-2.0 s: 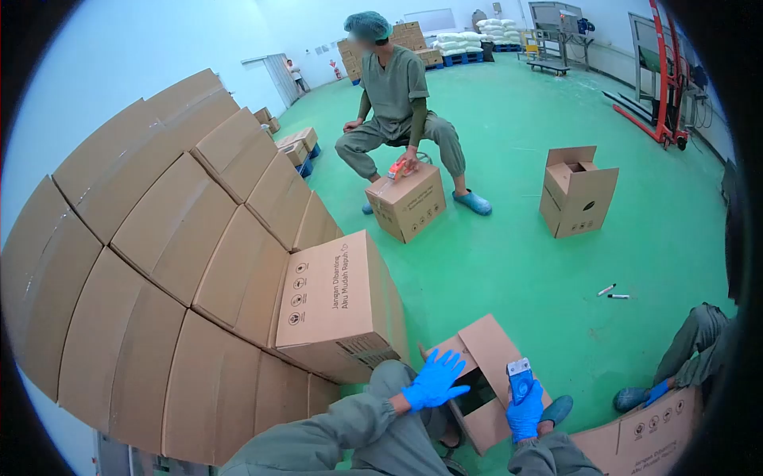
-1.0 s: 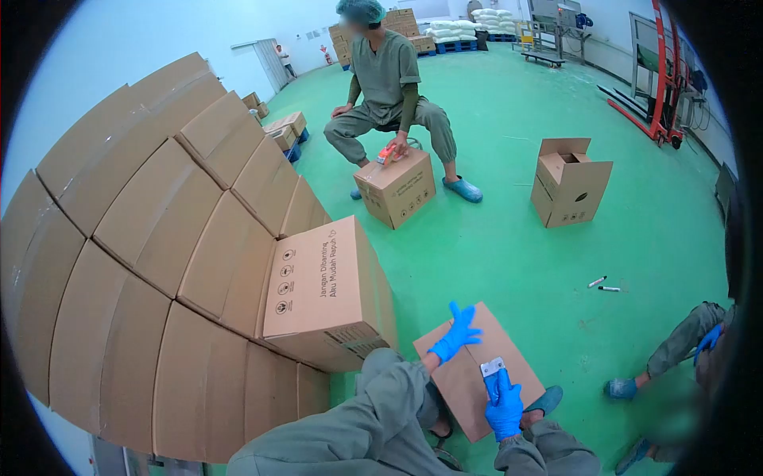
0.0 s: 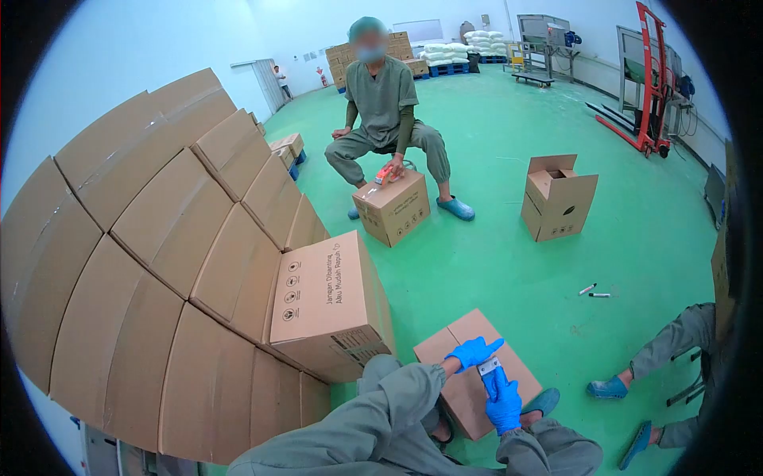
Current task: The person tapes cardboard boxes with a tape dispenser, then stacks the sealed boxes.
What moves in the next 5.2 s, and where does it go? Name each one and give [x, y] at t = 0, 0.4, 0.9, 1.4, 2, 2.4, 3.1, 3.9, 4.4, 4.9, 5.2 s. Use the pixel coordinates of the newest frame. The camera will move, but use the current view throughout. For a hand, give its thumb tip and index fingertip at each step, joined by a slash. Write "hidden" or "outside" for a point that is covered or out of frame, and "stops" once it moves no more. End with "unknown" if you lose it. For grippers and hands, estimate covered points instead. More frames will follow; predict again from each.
blue tape dispenser: [490, 377] [490, 379] [490, 379] [491, 378] [490, 378] [492, 376] [503, 376] [456, 335] [455, 335] [506, 412] [515, 426]
brown cardboard box: [476, 372] [477, 374] [477, 375] [477, 375] [477, 375] [479, 372] [487, 373] [470, 353] [469, 351] [476, 359] [483, 356]
left hand: [499, 342]/[483, 345] [506, 345]/[488, 350] [497, 344]/[482, 351] [497, 343]/[482, 352] [495, 343]/[481, 351] [492, 344]/[484, 355] [492, 339]/[479, 348] [443, 304]/[432, 310] [456, 310]/[447, 327] [469, 323]/[455, 336] [470, 317]/[454, 331]
right hand: [494, 398]/[501, 367] [492, 398]/[502, 369] [494, 400]/[501, 368] [494, 400]/[501, 368] [494, 400]/[502, 369] [489, 396]/[494, 374] [498, 388]/[504, 363] [466, 348]/[462, 327] [461, 347]/[456, 330] [506, 423]/[505, 415] [521, 434]/[522, 412]

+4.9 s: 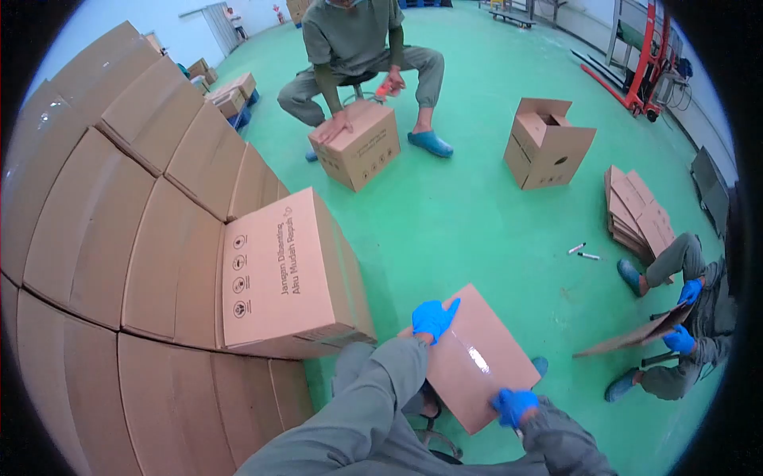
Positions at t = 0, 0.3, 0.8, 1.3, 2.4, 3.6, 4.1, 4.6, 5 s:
blue tape dispenser: [501, 405] [510, 417] [498, 410] [498, 428] [507, 415] [527, 429] [527, 427] stops
brown cardboard box: [472, 357] [478, 352] [478, 352] [497, 368] [220, 292] [230, 256] [237, 250] stops
left hand: [459, 301]/[441, 314] [459, 293]/[440, 307] [457, 294]/[437, 308] [502, 339]/[492, 310] [253, 255]/[227, 244] [190, 306]/[157, 293] outside/[274, 404] unknown
right hand: [501, 417]/[500, 407] [516, 425]/[517, 403] [496, 422]/[498, 400] [496, 437]/[496, 425] [502, 425]/[503, 408] [532, 433]/[535, 413] [530, 433]/[535, 410] [529, 435]/[536, 412] [529, 431]/[537, 404]

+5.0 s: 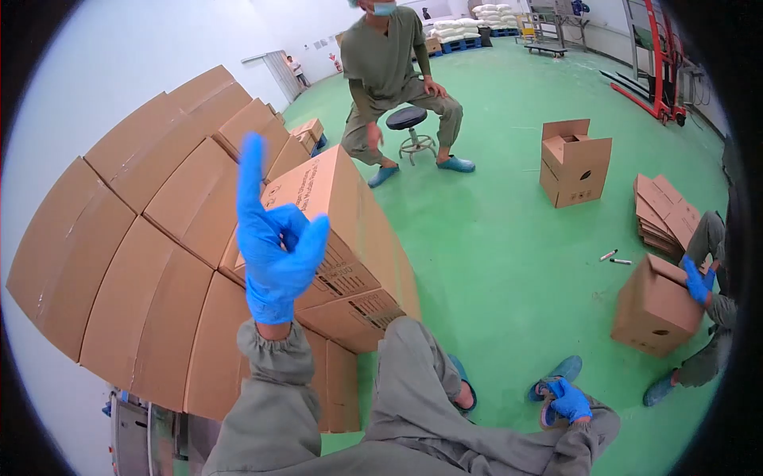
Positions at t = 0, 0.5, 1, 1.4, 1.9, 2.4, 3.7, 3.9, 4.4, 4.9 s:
blue tape dispenser: [550, 395] [555, 393] [555, 395] [560, 382] [588, 331] [566, 305] [513, 348] stops
brown cardboard box: [658, 307] [658, 307] [658, 307] [471, 203] [499, 287] [501, 345] stops
left hand: [315, 218]/[255, 162] [387, 246]/[458, 265] [483, 248]/[473, 242] [461, 225]/[447, 215] [457, 322]/[457, 316] [490, 350]/[472, 344] [496, 301]/[498, 297] [493, 292]/[484, 304] [529, 312]/[514, 315] [528, 314]/[514, 323]
right hand: [552, 404]/[560, 379] [551, 404]/[559, 388] [557, 399]/[561, 383] [560, 390]/[568, 370] [584, 343]/[613, 315] [560, 313]/[586, 289] [511, 367]/[523, 340] [514, 367]/[526, 336] stops

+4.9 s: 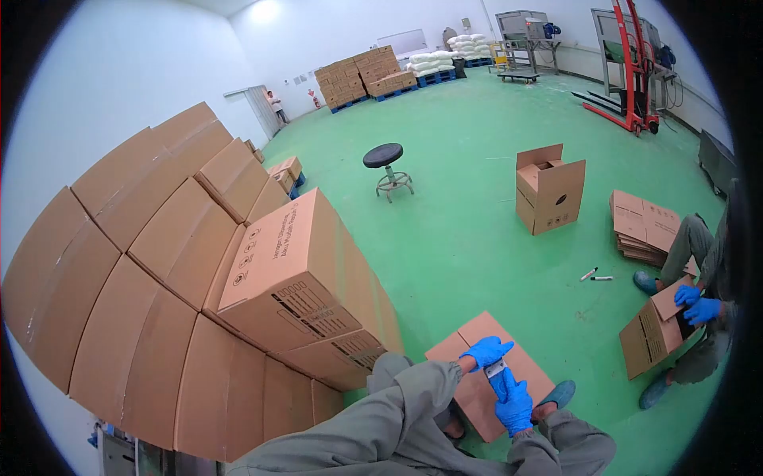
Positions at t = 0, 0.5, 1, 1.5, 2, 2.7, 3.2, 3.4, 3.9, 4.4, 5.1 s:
left hand: [511, 343]/[498, 353] [507, 345]/[500, 359] [503, 341]/[493, 350] [501, 336]/[490, 354] [507, 339]/[491, 360] [508, 351]/[491, 361] [508, 347]/[492, 359] [510, 352]/[493, 364] [502, 344]/[488, 360] [488, 330]/[479, 340] [504, 345]/[491, 358]

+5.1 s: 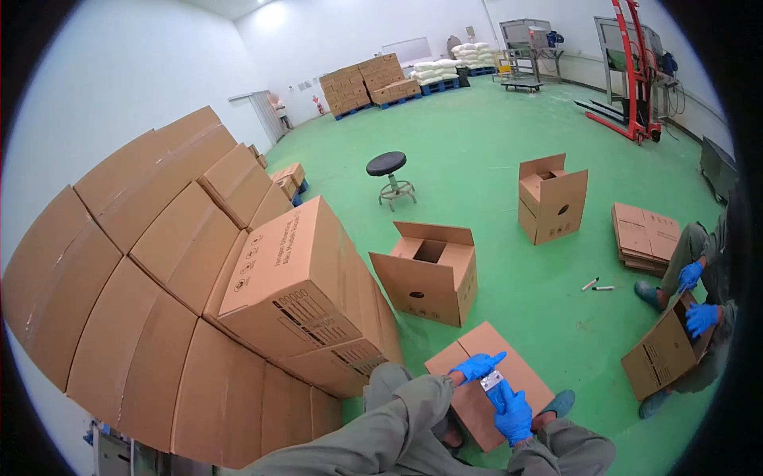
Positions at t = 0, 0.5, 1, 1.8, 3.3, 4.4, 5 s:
blue tape dispenser: [495, 392] [496, 391] [496, 389] [495, 389] [469, 354] [527, 440] [517, 444]
brown cardboard box: [489, 386] [489, 385] [489, 385] [489, 384] [493, 397] [469, 383] [495, 337]
left hand: [503, 356]/[491, 368] [511, 361]/[490, 372] [509, 358]/[491, 369] [508, 356]/[492, 368] [473, 333]/[461, 349] [474, 324]/[460, 334] [504, 363]/[510, 314]
right hand: [500, 410]/[504, 381] [501, 411]/[505, 381] [501, 412]/[506, 381] [500, 408]/[505, 380] [470, 365]/[469, 354] [513, 439]/[517, 439] [506, 444]/[510, 434]

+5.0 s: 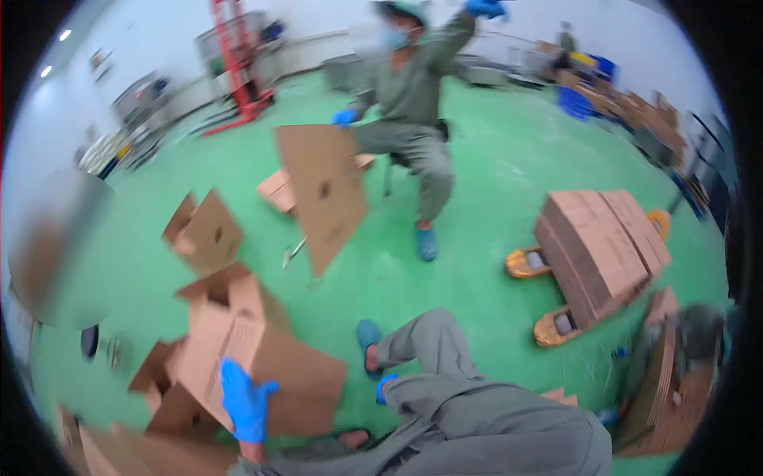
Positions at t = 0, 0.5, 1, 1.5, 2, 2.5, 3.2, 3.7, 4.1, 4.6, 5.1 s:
blue tape dispenser: [384, 387] [381, 402] [381, 402] [359, 385] [368, 350] [342, 326] [294, 371] [301, 371] [313, 389] [305, 392] [257, 406]
brown cardboard box: [262, 375] [68, 407] hidden hidden hidden hidden hidden hidden hidden hidden hidden
brown cardboard box: [232, 303] [232, 303] [232, 303] [232, 303] [230, 316] [280, 376] [310, 403] [308, 404] [305, 399] [292, 408] [273, 408]
right hand: [378, 397]/[370, 391] [385, 408]/[375, 398] [386, 406]/[376, 395] [369, 385]/[352, 374] [374, 353]/[359, 338] [348, 335]/[341, 298] [304, 377]/[290, 350] [319, 380]/[298, 358] [330, 395]/[309, 379] [325, 398]/[299, 381] [274, 406]/[252, 396]

